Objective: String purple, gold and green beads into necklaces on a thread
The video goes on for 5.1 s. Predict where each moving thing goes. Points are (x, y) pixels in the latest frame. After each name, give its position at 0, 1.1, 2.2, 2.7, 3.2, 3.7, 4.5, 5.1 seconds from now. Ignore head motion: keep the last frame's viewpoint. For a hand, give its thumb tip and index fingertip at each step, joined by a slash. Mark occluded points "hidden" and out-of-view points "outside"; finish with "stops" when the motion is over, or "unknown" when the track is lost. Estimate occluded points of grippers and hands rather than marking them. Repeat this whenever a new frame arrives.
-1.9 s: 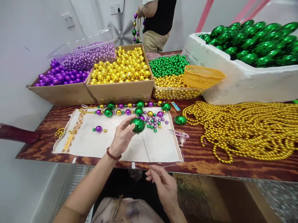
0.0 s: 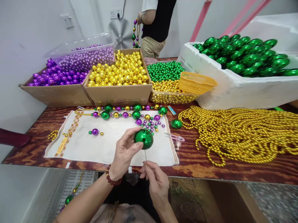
large green bead: (144, 139) (152, 145) (165, 155) (165, 155) (165, 154) (157, 155) (156, 148) (156, 160)
long needle with thread: (146, 156) (149, 156) (166, 143) (162, 142) (160, 143) (152, 146) (153, 158) (191, 153)
small light purple bead: hidden hidden hidden hidden (157, 125) (151, 126) (157, 139) hidden
left hand: (141, 143)/(139, 128) (149, 148)/(146, 131) (155, 146)/(157, 140) (153, 131)/(151, 129) (155, 125)/(153, 125) (147, 127)/(150, 125) (156, 134)/(159, 136) (170, 156)/(170, 160)
right hand: (147, 166)/(142, 163) (148, 155)/(143, 156) (160, 162)/(159, 164) (163, 164)/(160, 167) (165, 165)/(161, 170) (159, 166)/(158, 172) (153, 158)/(151, 161) (178, 150)/(178, 150)

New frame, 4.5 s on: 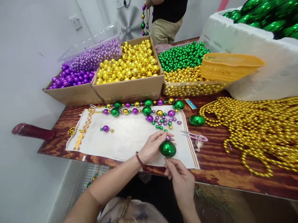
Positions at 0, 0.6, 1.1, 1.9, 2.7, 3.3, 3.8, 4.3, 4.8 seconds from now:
large green bead: (168, 149) (167, 163) (139, 144) (117, 129) stops
long needle with thread: (166, 159) (215, 158) (203, 155) (191, 153) (184, 148) (164, 148) (164, 146) (168, 152) (166, 154)
small light purple bead: (168, 139) hidden hidden (124, 130) stops
medium gold bead: hidden hidden hidden hidden hidden (156, 120) (158, 123) (165, 133) (162, 134)
left hand: (168, 134)/(172, 136) (186, 160)/(186, 164) (128, 131)/(126, 133) (165, 118)/(165, 119) (136, 67)/(136, 69) (154, 119)/(155, 116) (158, 124)/(159, 118) (167, 138)/(166, 126) (166, 139)/(165, 128)
right hand: (165, 159)/(164, 162) (197, 153)/(198, 152) unknown

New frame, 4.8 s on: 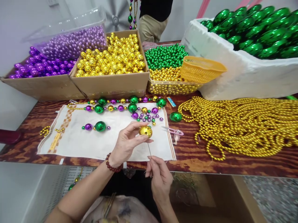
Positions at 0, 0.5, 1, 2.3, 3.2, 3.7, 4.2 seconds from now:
long needle with thread: (149, 149) (144, 145) (148, 149) (165, 134) (157, 134) (157, 133) (145, 137)
medium gold bead: (146, 131) (143, 128) (146, 132) (164, 144) (156, 146) (157, 146) (148, 147)
left hand: (149, 136)/(149, 125) (146, 131)/(146, 119) (149, 134)/(149, 123) (148, 135)/(149, 130) (133, 126)/(135, 124) (150, 127)/(150, 126) (140, 120)/(142, 117)
right hand: (153, 160)/(148, 158) (146, 157)/(141, 153) (151, 160)/(145, 158) (161, 154)/(160, 152) (154, 155)/(152, 154) (155, 155)/(154, 154) (152, 158)/(148, 156)

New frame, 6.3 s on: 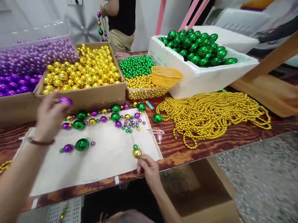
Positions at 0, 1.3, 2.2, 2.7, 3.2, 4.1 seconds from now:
long needle with thread: (133, 140) (126, 148) (122, 144) (122, 144) (126, 143) (130, 146)
medium gold bead: (137, 152) (133, 161) (128, 158) (128, 156) (131, 153) (133, 158)
small green bead: (136, 147) (130, 156) (125, 151) (125, 150) (128, 146) (131, 152)
medium purple bead: (66, 102) (117, 138) (111, 130) (112, 130) (127, 134) (125, 139)
left hand: (69, 101)/(64, 94) (118, 144)/(116, 133) (110, 132)/(109, 126) (112, 132)/(110, 126) (126, 135)/(123, 130) (127, 143)/(123, 133)
right hand: (140, 159)/(138, 162) (136, 167)/(134, 170) (132, 165)/(130, 165) (132, 165)/(130, 165) (136, 159)/(133, 160) (134, 163)/(132, 166)

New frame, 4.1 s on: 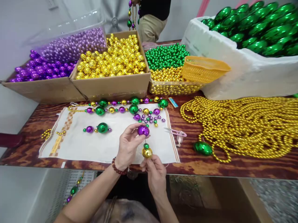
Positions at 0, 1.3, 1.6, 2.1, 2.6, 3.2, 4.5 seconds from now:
long needle with thread: (146, 141) (145, 152) (143, 153) (154, 132) (159, 130) (144, 142) (162, 139)
medium gold bead: (147, 152) (143, 146) (141, 147) (156, 153) (161, 154) (148, 152) (139, 151)
small green bead: (146, 146) (142, 140) (140, 141) (156, 148) (161, 147) (145, 145) (146, 147)
medium purple bead: (143, 131) (137, 132) (136, 131) (155, 140) (160, 138) (141, 135) (153, 144)
small gold bead: hidden hidden hidden hidden (157, 125) (134, 124) (160, 140)
left hand: (145, 135)/(142, 125) (141, 135)/(137, 127) (140, 133)/(135, 128) (154, 128)/(155, 128) (158, 126)/(158, 125) (133, 122)/(135, 121) (165, 138)/(163, 142)
right hand: (148, 158)/(145, 160) (145, 152)/(145, 155) (143, 155)/(143, 156) (155, 159)/(153, 162) (160, 161)/(159, 163) (151, 160)/(151, 162) (165, 138)/(165, 137)

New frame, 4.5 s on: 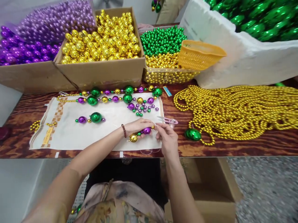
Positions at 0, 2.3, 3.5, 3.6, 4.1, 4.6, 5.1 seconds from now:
large green bead: (193, 134) (193, 134) (220, 145) (196, 135) (150, 137) (151, 142) (134, 131)
long needle with thread: (156, 126) (213, 155) (207, 161) (199, 159) (172, 124) (162, 121) (172, 124)
medium gold bead: (133, 138) (106, 118) stops
small green bead: (139, 134) hidden (112, 118) stops
medium purple bead: (146, 131) hidden (118, 118) stops
small gold bead: (153, 127) hidden (124, 120) stops
left hand: (158, 125)/(156, 129) (125, 120)/(127, 118) (220, 156)/(222, 143) (205, 148)/(201, 131) (150, 147)/(148, 128) (150, 148)/(148, 134) (126, 131)/(127, 123)
right hand: (158, 125)/(158, 125) (235, 155)/(234, 158) (219, 167)/(225, 164) (221, 163)/(225, 161) (160, 141)/(163, 139) (153, 139)/(157, 138) (161, 140)/(167, 137)

